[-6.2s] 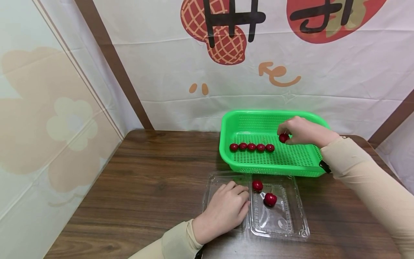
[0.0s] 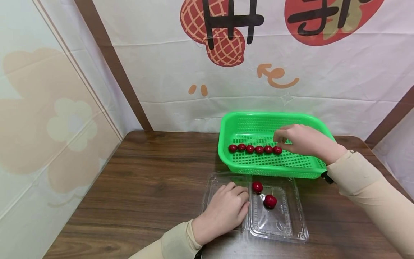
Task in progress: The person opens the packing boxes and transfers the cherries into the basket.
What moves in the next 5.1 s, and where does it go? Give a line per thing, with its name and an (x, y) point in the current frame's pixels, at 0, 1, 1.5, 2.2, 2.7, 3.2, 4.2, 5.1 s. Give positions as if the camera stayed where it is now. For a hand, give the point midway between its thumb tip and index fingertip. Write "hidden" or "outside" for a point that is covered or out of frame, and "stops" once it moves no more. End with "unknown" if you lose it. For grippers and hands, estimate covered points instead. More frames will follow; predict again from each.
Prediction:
right hand: (269, 147) (267, 162) (266, 171) (266, 181) (265, 191) (263, 199) (260, 205) (259, 204)

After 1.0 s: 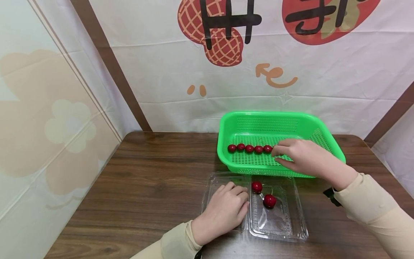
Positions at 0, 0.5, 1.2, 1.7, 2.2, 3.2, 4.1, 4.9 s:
right hand: (266, 161) (265, 171) (265, 181) (264, 190) (263, 198) (260, 204) (259, 204) (261, 200)

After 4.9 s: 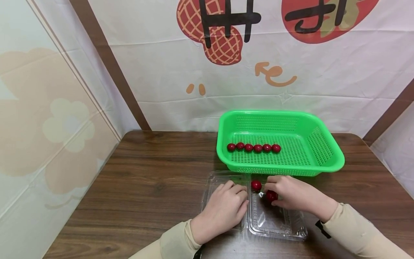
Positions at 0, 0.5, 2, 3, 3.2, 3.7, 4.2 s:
dark red cherry: (272, 196) (275, 192) (284, 176) (288, 162) (288, 158) (288, 149) (286, 143)
right hand: (260, 198) (262, 196) (271, 178) (274, 165) (275, 162) (274, 152) (274, 147)

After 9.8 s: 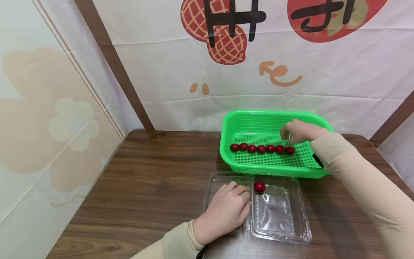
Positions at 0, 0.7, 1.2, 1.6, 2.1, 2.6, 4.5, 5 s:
right hand: (275, 144) (277, 141) (276, 145) (274, 149) (271, 157) (266, 168) (252, 188) (252, 192)

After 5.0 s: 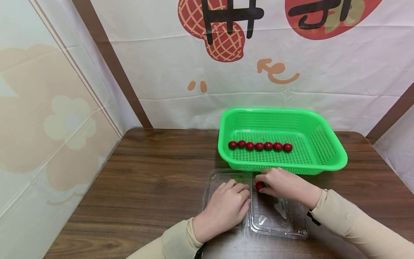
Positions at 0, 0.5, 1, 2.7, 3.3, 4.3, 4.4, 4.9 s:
dark red cherry: (260, 186) (263, 189) (266, 191) (275, 186) (282, 179) (286, 166) (287, 164) (288, 156)
right hand: (250, 189) (253, 193) (256, 195) (263, 189) (268, 181) (273, 169) (274, 168) (275, 160)

